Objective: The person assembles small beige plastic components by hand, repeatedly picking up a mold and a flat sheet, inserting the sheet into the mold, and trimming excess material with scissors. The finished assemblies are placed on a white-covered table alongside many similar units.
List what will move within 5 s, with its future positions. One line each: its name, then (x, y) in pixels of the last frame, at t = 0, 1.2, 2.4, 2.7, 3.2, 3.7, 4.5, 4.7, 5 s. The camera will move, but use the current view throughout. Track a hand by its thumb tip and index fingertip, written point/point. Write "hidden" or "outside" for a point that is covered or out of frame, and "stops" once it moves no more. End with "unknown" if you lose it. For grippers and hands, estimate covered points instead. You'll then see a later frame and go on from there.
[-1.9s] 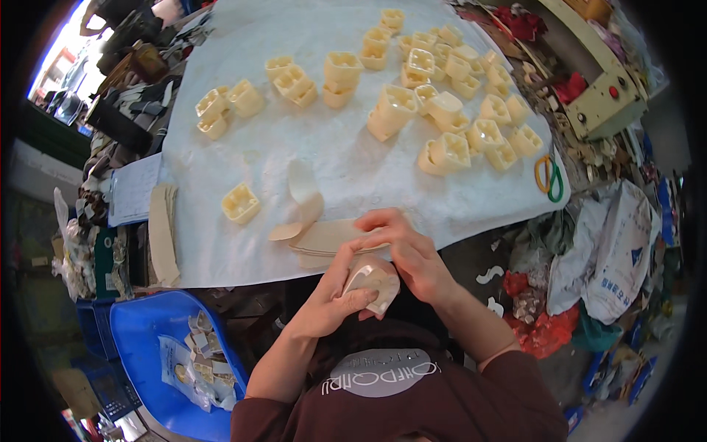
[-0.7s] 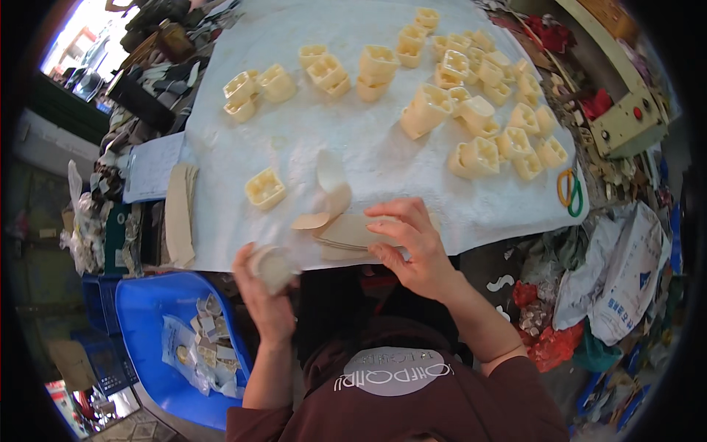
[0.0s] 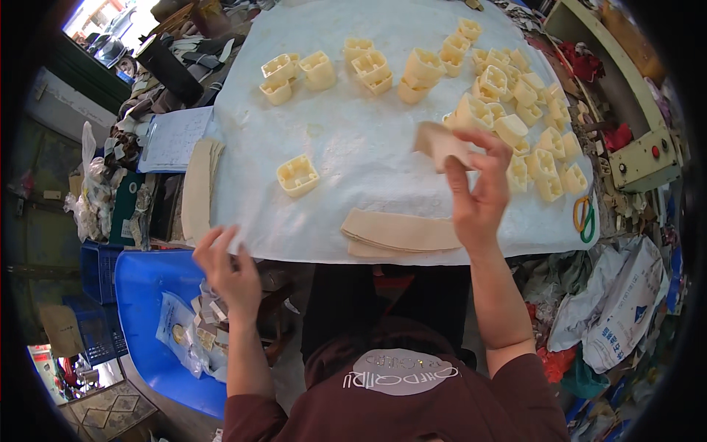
cream plastic mold: (297, 176) (401, 282) (395, 276) (417, 280) (414, 292) (428, 291) (433, 277) (422, 274) (426, 290)
beige fabric strip: (444, 145) (432, 297) (432, 283) (433, 294) (465, 280) (480, 270) (485, 258) (478, 266) (462, 281)
left hand: (239, 251)/(230, 232) (388, 302)/(408, 274) (404, 297)/(402, 274) (417, 308)/(416, 283) (410, 331)/(409, 310) (421, 338)/(415, 306) (423, 311)/(424, 266) (442, 299)/(416, 258) (431, 325)/(419, 283)
right hand: (442, 165)/(454, 160) (425, 304)/(433, 291) (429, 313)/(458, 289) (382, 345)/(390, 294) (459, 281)/(451, 263) (453, 278)/(433, 259) (459, 277)/(450, 259) (453, 278)/(446, 263) (452, 283)/(445, 272)

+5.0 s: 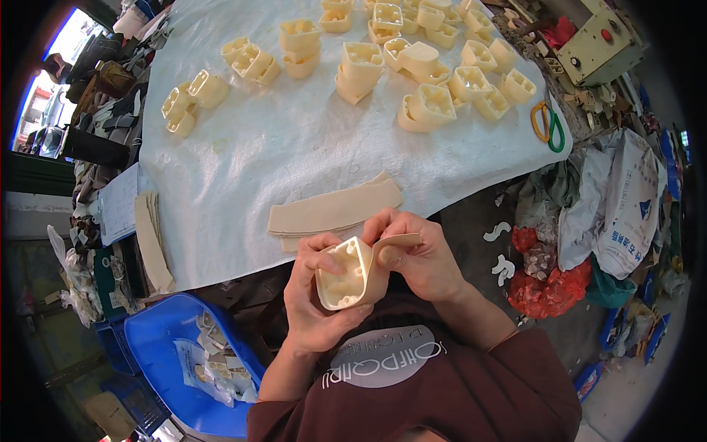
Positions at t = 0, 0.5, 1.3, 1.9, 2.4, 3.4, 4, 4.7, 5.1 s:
cream plastic mold: (346, 274) (350, 265) (352, 276) (356, 280) (362, 250) (344, 257) (357, 273) (336, 258) (354, 233)
beige fabric strip: (387, 252) (386, 240) (367, 259) (370, 276) hidden hidden hidden hidden (364, 237)
left hand: (374, 306)/(341, 267) (382, 296)/(340, 250) (378, 284)/(352, 248) (373, 315)/(356, 254) (383, 293)/(325, 214) (333, 259)/(336, 213) (297, 255)/(346, 211) (312, 235)/(322, 207) (325, 267)/(308, 214)
right hand: (379, 256)/(373, 244) (379, 248)/(388, 240) (374, 288)/(369, 235) (406, 298)/(344, 224) (367, 273)/(343, 212) (343, 299)/(345, 225) (366, 242)/(341, 239) (356, 283)/(337, 221) (352, 268)/(350, 210)

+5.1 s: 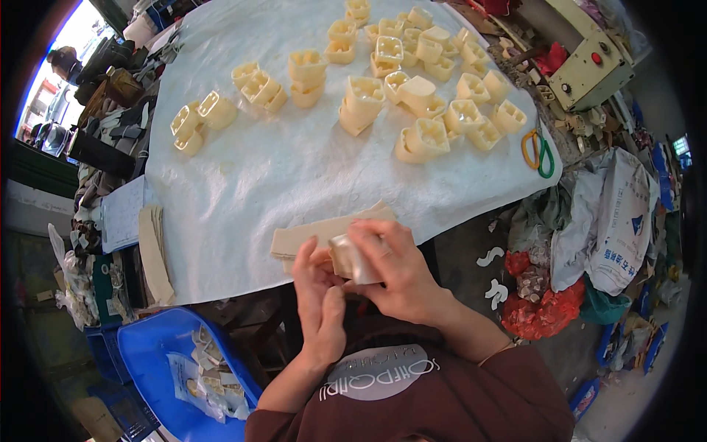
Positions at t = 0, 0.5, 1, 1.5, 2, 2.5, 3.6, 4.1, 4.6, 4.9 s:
cream plastic mold: (353, 257) (357, 269) (350, 280) (365, 299) (357, 276) (248, 294) hidden hidden hidden hidden
beige fabric strip: (362, 261) (366, 277) (369, 293) (373, 309) (305, 303) (250, 295) hidden hidden hidden hidden
beige fabric strip: hidden hidden hidden hidden hidden (297, 240) (297, 240) (297, 240) (298, 236) (321, 226)
left hand: (327, 287)/(311, 238) (348, 279)/(346, 240) (357, 289)/(345, 241) (367, 294)/(373, 260) (355, 270)/(351, 249) (268, 294)/(220, 271) (268, 293)/(260, 281) (305, 283)/(306, 272) (311, 276)/(318, 259) (314, 276)/(319, 255)
right hand: (351, 289)/(351, 236) (365, 280)/(358, 234) (376, 276)/(355, 247) (361, 280)/(354, 276) (368, 277)/(348, 246) outside (329, 244)/(324, 237) (329, 247)/(322, 237) (332, 243)/(323, 234) (345, 215)/(340, 209)

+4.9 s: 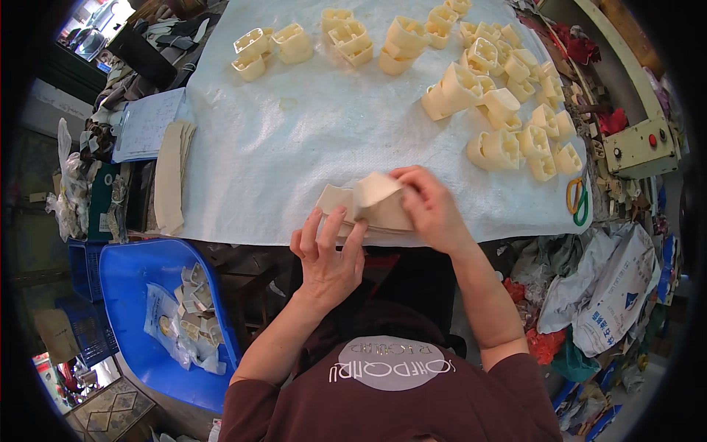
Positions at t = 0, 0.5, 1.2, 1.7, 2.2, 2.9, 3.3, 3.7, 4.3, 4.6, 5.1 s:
beige fabric strip: (381, 197) (546, 215) (540, 208) (539, 211) (555, 226) (482, 241) (467, 262) (432, 296) (425, 283) (427, 283) (432, 277)
cream plastic mold: (250, 44) (250, 44) (250, 47) (184, 74) (356, 123) (400, 214) (386, 235) (389, 260) (391, 269) (394, 269) (403, 266)
cream plastic mold: hidden (272, 31) (263, 36) (204, 69) (367, 139) (346, 131) stops
left hand: (347, 246)/(366, 226) (347, 224)/(358, 199) (262, 63)/(241, 43) (213, 74)/(191, 73) (348, 148)/(348, 118) (397, 234)/(378, 180) (384, 250)/(386, 219) (380, 279)/(400, 247) (381, 291)/(401, 260) (382, 291)/(403, 260) (395, 297)/(410, 261)
right hand: (407, 194)/(403, 186) (578, 202)/(572, 189) (548, 205)/(555, 204) (549, 203)/(554, 201) (559, 225)/(562, 219) (498, 252)/(485, 223) (463, 287)/(463, 265) (425, 293)/(432, 279) (415, 289)/(426, 280) (416, 285)/(426, 279) (421, 280)/(432, 276)

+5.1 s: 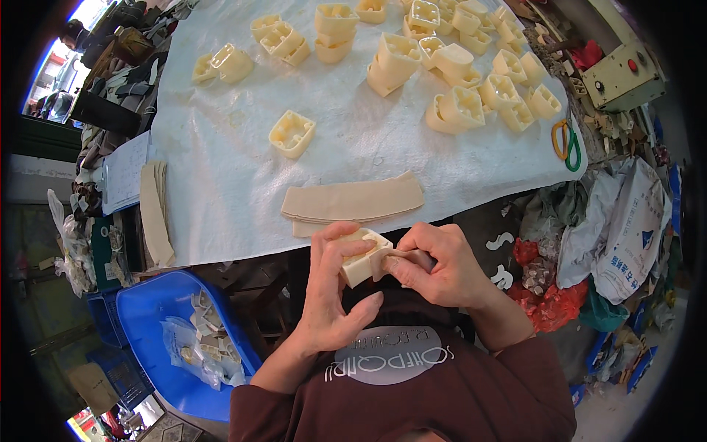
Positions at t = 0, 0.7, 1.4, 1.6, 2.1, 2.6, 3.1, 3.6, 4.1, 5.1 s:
beige fabric strip: (398, 262) (379, 259) (416, 241) (418, 237) (431, 226) (436, 222) (423, 236) (417, 233) (396, 244) (415, 274)
cream plastic mold: (363, 256) (342, 248) (357, 271) (363, 276) (370, 243) (376, 261) (375, 269) (374, 254) (378, 257) (389, 267)
left hand: (370, 288)/(372, 249) (364, 273)/(353, 250) (365, 316)/(359, 289) (369, 321)/(365, 295) (390, 285)/(366, 266) (387, 298)/(366, 259) (392, 307)/(372, 267) (396, 297)/(370, 245) (394, 274)/(372, 215) (387, 307)/(387, 214)
right hand: (390, 267)/(403, 260) (385, 323)/(399, 292) (412, 244)/(398, 231) (406, 247)/(389, 232) (406, 244)/(399, 214) (414, 247)/(399, 225) (418, 248)/(419, 234) (406, 247)/(416, 237) (408, 269)/(415, 256) (415, 283)/(373, 212)

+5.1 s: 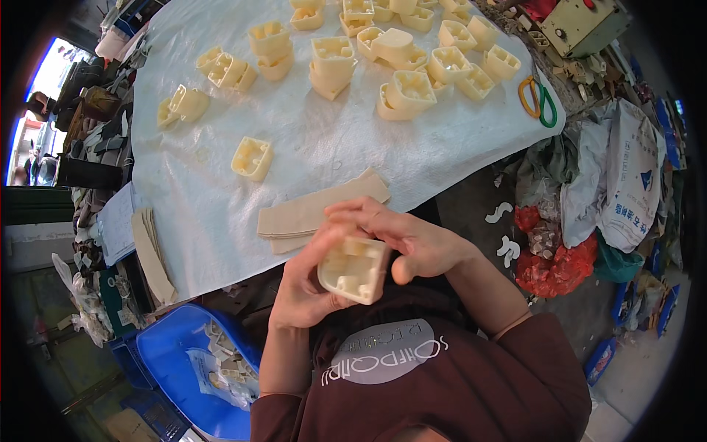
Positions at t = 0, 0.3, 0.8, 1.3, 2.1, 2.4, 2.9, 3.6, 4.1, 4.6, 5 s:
beige fabric strip: (381, 271) hidden hidden hidden hidden hidden (337, 225) (353, 248) hidden hidden hidden
cream plastic mold: (353, 269) (353, 237) (340, 237) (337, 242) (356, 260) (338, 248) (334, 220) (340, 224) (356, 251) (359, 247) (335, 243)
left hand: (360, 308)/(343, 218) (383, 281)/(312, 201) (343, 260)/(324, 204) (311, 245)/(331, 195) (294, 229)/(335, 196) (308, 224)/(321, 194) (307, 241)/(304, 194) (319, 235)/(332, 197) (356, 262)/(352, 213) (355, 245)/(368, 222) (326, 234)/(328, 211)
right hand: (383, 280)/(333, 218) (363, 260)/(333, 203) (355, 258)/(335, 203) (341, 285)/(339, 209) (346, 218)/(338, 236) (352, 241)/(329, 211) (344, 258)/(329, 202) (368, 217)/(341, 198) (376, 224)/(348, 213) (368, 226)/(338, 222) (349, 250)/(331, 221)

